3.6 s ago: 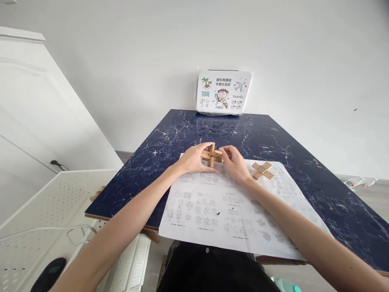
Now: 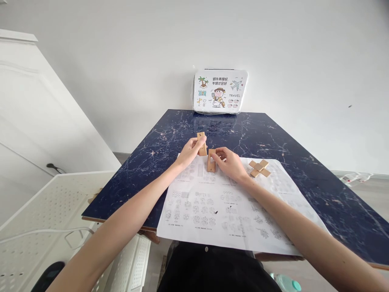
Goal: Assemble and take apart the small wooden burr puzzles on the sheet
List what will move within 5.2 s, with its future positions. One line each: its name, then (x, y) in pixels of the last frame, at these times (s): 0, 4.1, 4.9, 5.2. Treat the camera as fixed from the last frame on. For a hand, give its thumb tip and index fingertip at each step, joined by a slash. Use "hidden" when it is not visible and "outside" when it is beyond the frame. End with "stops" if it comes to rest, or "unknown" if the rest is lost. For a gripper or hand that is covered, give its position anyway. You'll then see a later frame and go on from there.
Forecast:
flat slotted wooden puzzle pieces: (204, 150) (213, 156) stops
left hand: (206, 137)/(206, 143) (212, 142)/(218, 146) stops
right hand: (213, 154)/(214, 154) (211, 157)/(209, 147) stops

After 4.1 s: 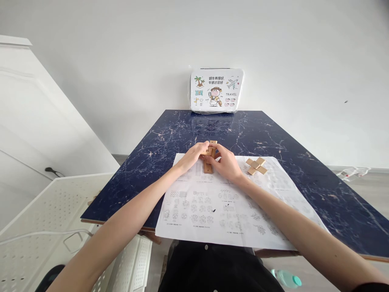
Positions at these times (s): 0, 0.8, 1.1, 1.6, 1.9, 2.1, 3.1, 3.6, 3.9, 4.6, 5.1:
left hand: (208, 142)/(215, 146) (208, 143)/(210, 146) (210, 143)/(212, 146) (214, 150)/(215, 154) (212, 151)/(215, 151) (210, 149)/(214, 148) (210, 151)/(214, 149) (209, 149)/(213, 148) (209, 149)/(212, 149) (207, 143)/(207, 154) (204, 149)/(198, 156)
right hand: (208, 156)/(206, 146) (208, 155)/(206, 146) (210, 156)/(207, 145) (212, 156)/(208, 148) (210, 157)/(209, 150) (208, 157)/(207, 150) (209, 157)/(207, 152) (207, 157)/(207, 148) (208, 156)/(208, 149) (214, 153)/(214, 149) (210, 159)/(208, 156)

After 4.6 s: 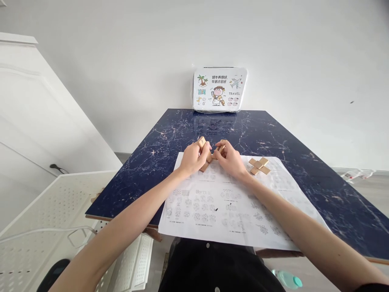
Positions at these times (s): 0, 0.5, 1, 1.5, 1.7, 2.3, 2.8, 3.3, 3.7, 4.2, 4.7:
flat slotted wooden puzzle pieces: (208, 157) (207, 156) (207, 161) (214, 161) (215, 162) (213, 160) (207, 158) (197, 155) (178, 153) (183, 155) (183, 155)
left hand: (210, 142)/(210, 152) (207, 148)/(200, 155) (207, 153)/(204, 150) (216, 156)/(217, 152) (215, 158)/(217, 153) (211, 155)/(218, 154) (212, 159)/(216, 151) (197, 153)/(199, 149) (203, 154)/(207, 150) (213, 162)/(217, 157) (213, 163)/(214, 157)
right hand: (217, 152)/(217, 148) (212, 158)/(210, 155) (212, 158)/(210, 154) (218, 155)/(215, 154) (220, 154)/(216, 154) (218, 155)/(216, 154) stops

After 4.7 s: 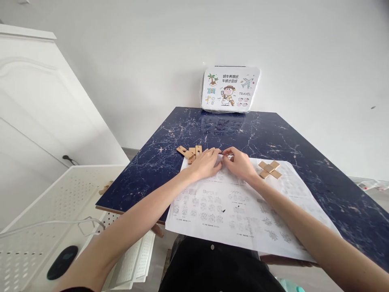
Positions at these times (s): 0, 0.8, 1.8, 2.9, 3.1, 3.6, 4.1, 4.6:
cross-shaped wooden burr puzzle: (270, 170) (269, 170) (234, 152) (227, 148) (228, 147) (229, 149) (228, 146) (228, 144)
left hand: (221, 162)/(221, 156) (221, 162)/(222, 157) (241, 150)/(237, 152) (239, 156)/(232, 143) (238, 157)/(233, 145) (240, 159)/(234, 144) (236, 156)/(232, 137) (229, 154)/(225, 131)
right hand: (225, 157)/(223, 155) (259, 168)/(262, 163) (230, 158)/(233, 143) (234, 155)/(230, 151) (236, 157)/(232, 154) (236, 160)/(234, 160) (236, 150)/(232, 145) (232, 148)/(229, 150)

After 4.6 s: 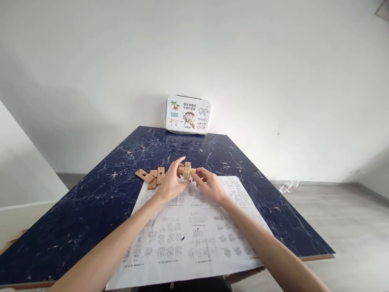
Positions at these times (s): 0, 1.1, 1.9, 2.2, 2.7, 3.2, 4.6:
left hand: (191, 180)/(186, 157) (198, 182)/(193, 167) (197, 184)/(195, 167) (197, 185)/(198, 168) (197, 181)/(194, 163) (196, 179)/(193, 162) (198, 178)/(193, 165)
right hand: (192, 174)/(191, 176) (196, 171)/(195, 175) (197, 168)/(201, 178) (197, 167)/(205, 179) (200, 164)/(197, 175) (196, 168)/(197, 176) (196, 168)/(194, 172)

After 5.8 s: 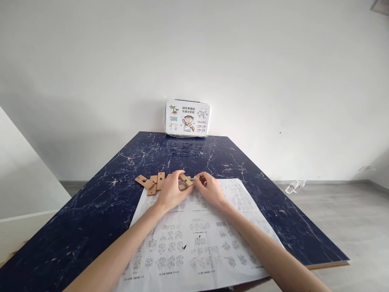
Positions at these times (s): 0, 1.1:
left hand: (193, 185)/(186, 173) (191, 181)/(195, 176)
right hand: (196, 178)/(196, 181) (195, 186)/(188, 186)

